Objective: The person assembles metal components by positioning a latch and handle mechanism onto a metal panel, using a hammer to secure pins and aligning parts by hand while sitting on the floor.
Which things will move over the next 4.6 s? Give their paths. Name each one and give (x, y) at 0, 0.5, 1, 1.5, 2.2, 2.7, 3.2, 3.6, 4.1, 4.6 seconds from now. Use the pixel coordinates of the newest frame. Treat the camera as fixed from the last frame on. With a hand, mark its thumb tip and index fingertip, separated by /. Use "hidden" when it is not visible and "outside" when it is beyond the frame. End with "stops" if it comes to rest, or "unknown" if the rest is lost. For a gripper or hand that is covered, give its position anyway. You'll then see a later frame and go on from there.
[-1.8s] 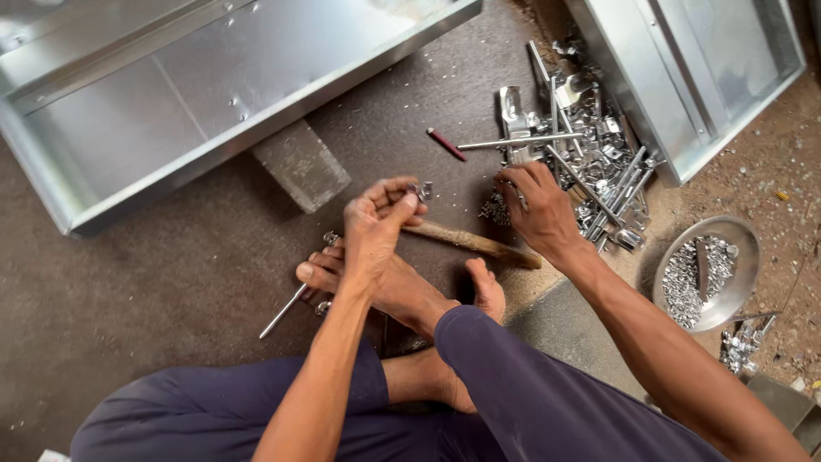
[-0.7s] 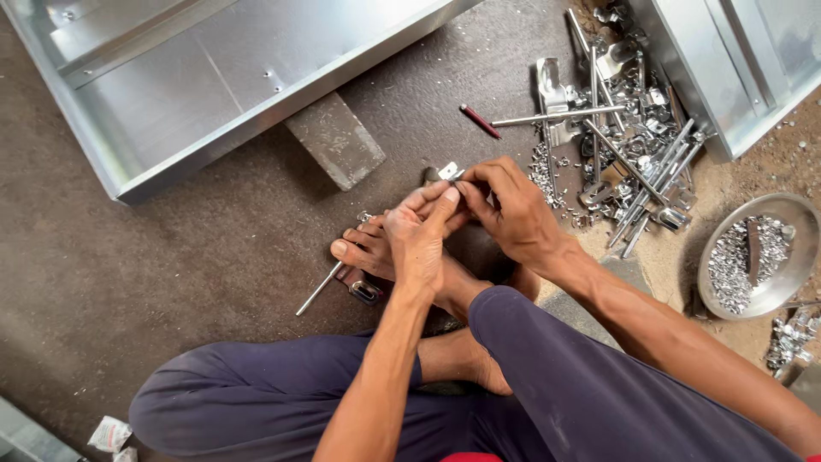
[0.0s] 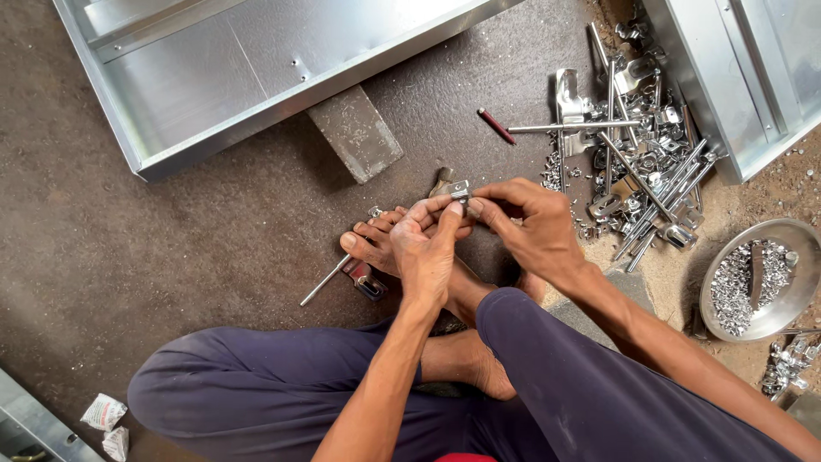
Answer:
galvanized metal door panel: (241, 42) (241, 42) (241, 42) outside outside (348, 60) (337, 50) (325, 80) (340, 72) (363, 80)
wooden-handled hammer: (485, 213) (485, 213) (485, 213) (485, 213) (485, 213) (485, 213) (485, 213) (485, 213) (505, 231) (440, 181)
small chrome guide bracket: (459, 193) (467, 201) (461, 203) (314, 51) outside hidden hidden hidden hidden hidden
left hand: (456, 206)/(455, 197) (459, 214)/(458, 202) (370, 175)/(359, 147) outside outside (387, 231)/(372, 210) (351, 162)/(355, 154) (390, 212)/(369, 190) (380, 210)/(366, 187) (385, 197)/(374, 189)
right hand: (480, 203)/(478, 191) (485, 202)/(481, 195) (478, 203)/(466, 184) (349, 63)/(346, 34) outside (395, 128)/(404, 140) (414, 138)/(429, 119) (494, 210)/(502, 181) (547, 287)/(544, 270) (495, 235)/(496, 236)

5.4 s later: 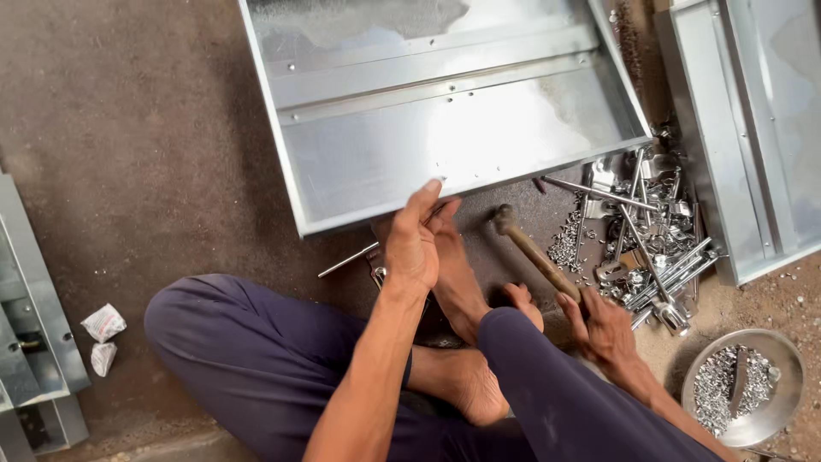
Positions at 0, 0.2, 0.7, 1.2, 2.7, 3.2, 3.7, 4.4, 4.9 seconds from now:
galvanized metal door panel: (443, 83) (482, 79) (451, 45) (453, 73) (460, 51) outside (216, 63) (431, 91) (395, 121)
wooden-handled hammer: (541, 263) (514, 239) hidden hidden (539, 222) (518, 237) (541, 248) stops
rectangular steel anvil block: hidden hidden (468, 189) (428, 178) (428, 178) (428, 178) (428, 178) hidden hidden
small chrome guide bracket: hidden hidden hidden hidden hidden hidden hidden (288, 75) (298, 121)
steel latch bolt with hasp: (367, 250) (367, 250) (367, 250) (367, 250) (367, 250) (367, 250) (367, 250) (340, 255) (269, 180)
left hand: (434, 189)/(439, 183) (442, 143)/(448, 142) (404, 118)/(407, 120) (296, 130)/(265, 128) (363, 148)/(334, 137) (393, 68)/(354, 27) outside (396, 236)/(401, 223) (256, 160)/(248, 153)
right hand: (561, 298)/(574, 298) (507, 237)/(512, 211) (427, 192)/(439, 155) (467, 202)/(477, 163) (547, 266)/(549, 270) (520, 265)/(524, 249) (455, 341)/(427, 309) (528, 163)/(493, 167) (547, 250)/(542, 267)

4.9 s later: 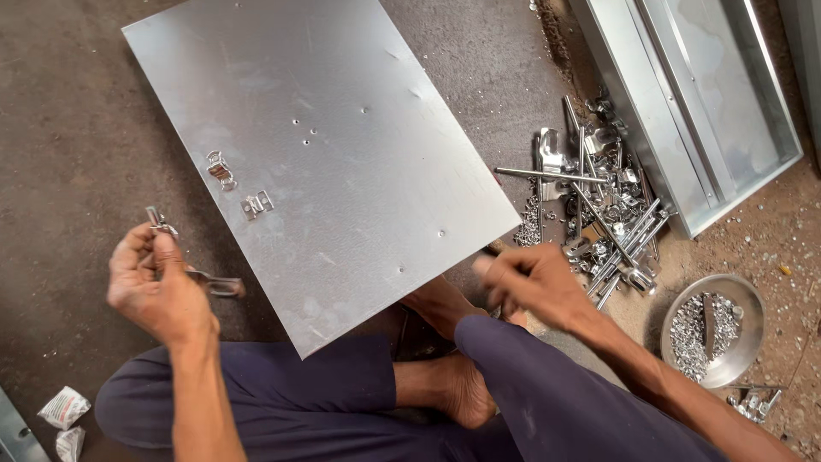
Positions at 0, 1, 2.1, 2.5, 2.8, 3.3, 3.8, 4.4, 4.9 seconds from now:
steel latch bolt with hasp: (186, 263) (274, 166) (262, 146) (263, 142) (261, 142) (262, 144) (252, 150) (255, 154) (248, 152)
left hand: (174, 230)/(164, 224) (359, 154)/(356, 147) (294, 140)/(285, 129) (291, 137)/(284, 129) (291, 137)/(283, 126) (293, 135)/(288, 133) (290, 137)/(290, 129) (291, 139)/(292, 131) (243, 207)/(202, 186)
right hand: (493, 262)/(493, 277) (515, 223)/(514, 218) (295, 106)/(301, 110) (294, 105)/(301, 108) (294, 97)/(298, 105) (295, 111)/(298, 115) (304, 118)/(299, 113) (304, 139)/(318, 103) (306, 138)/(294, 121)

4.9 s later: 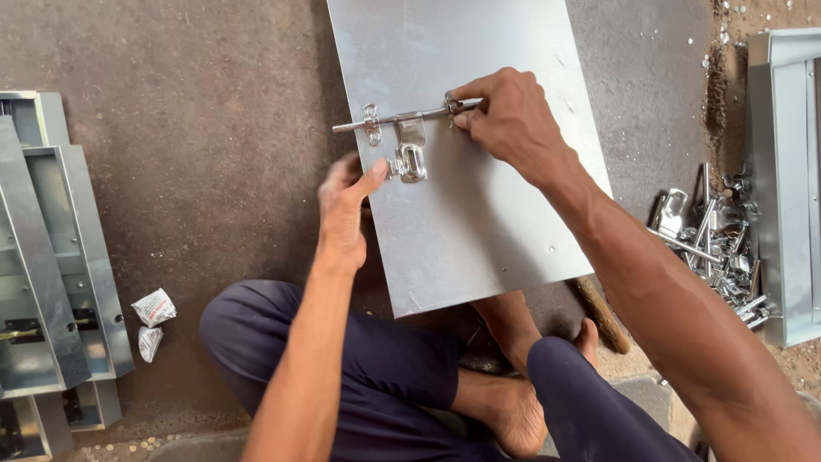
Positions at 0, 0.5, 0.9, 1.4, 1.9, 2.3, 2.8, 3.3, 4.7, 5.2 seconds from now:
galvanized metal door panel: (472, 144) (744, 150) (560, 129) (496, 149) (457, 78) (455, 59) (437, 125) (447, 126) (459, 127) (506, 131)
wooden-handled hammer: (590, 302) (590, 302) (590, 302) (590, 302) (592, 291) (593, 283) (595, 274) (584, 216) (612, 192) (687, 170)
rectangular steel anvil block: hidden (479, 248) (501, 255) (525, 262) (547, 269) hidden hidden hidden hidden hidden
steel latch bolt with hasp: (410, 117) (499, 191) (566, 246) (528, 254) (483, 176) (469, 147) (481, 254) (489, 249) (500, 256) (531, 258)
left hand: (390, 170)/(355, 137) (758, 323)/(803, 65) (496, 253)/(540, 224) (435, 207)/(459, 198) (402, 119)/(433, 98) (392, 90)/(424, 74) (430, 188)/(447, 184) (438, 178)/(452, 175) (462, 180)/(469, 176) (491, 196)/(494, 193)
right hand: (467, 118)/(459, 98) (817, 96)/(810, 53) (605, 193)/(574, 177) (557, 202)/(510, 195) (474, 248)/(526, 171) (477, 135)/(495, 123) (609, 321)/(624, 313) (608, 303)/(594, 296) (620, 251)/(613, 272) (623, 239)/(652, 236)

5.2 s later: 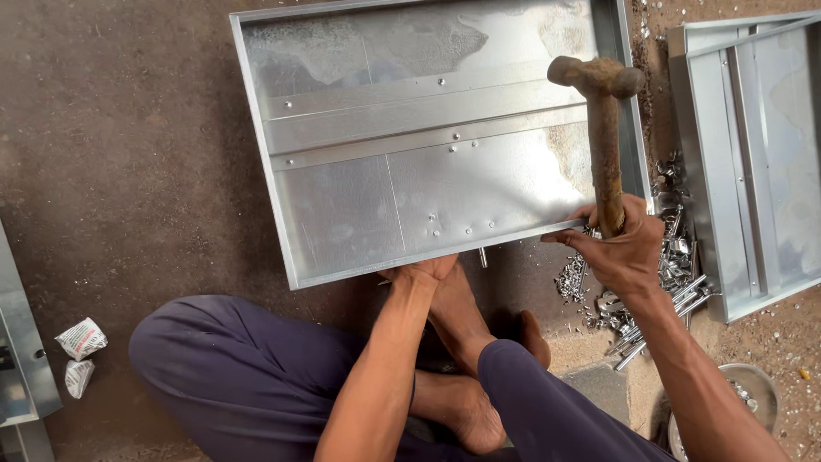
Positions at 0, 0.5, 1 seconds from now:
galvanized metal door panel: (443, 135) (440, 120) (443, 114)
wooden-handled hammer: (605, 157) (594, 132) (588, 127)
steel latch bolt with hasp: (482, 257) (482, 241) (485, 229)
left hand: (437, 199)/(441, 196) (446, 203)/(447, 199) (490, 291)/(496, 235)
right hand: (559, 228)/(584, 222) (553, 205)/(577, 201) (553, 215)/(585, 200)

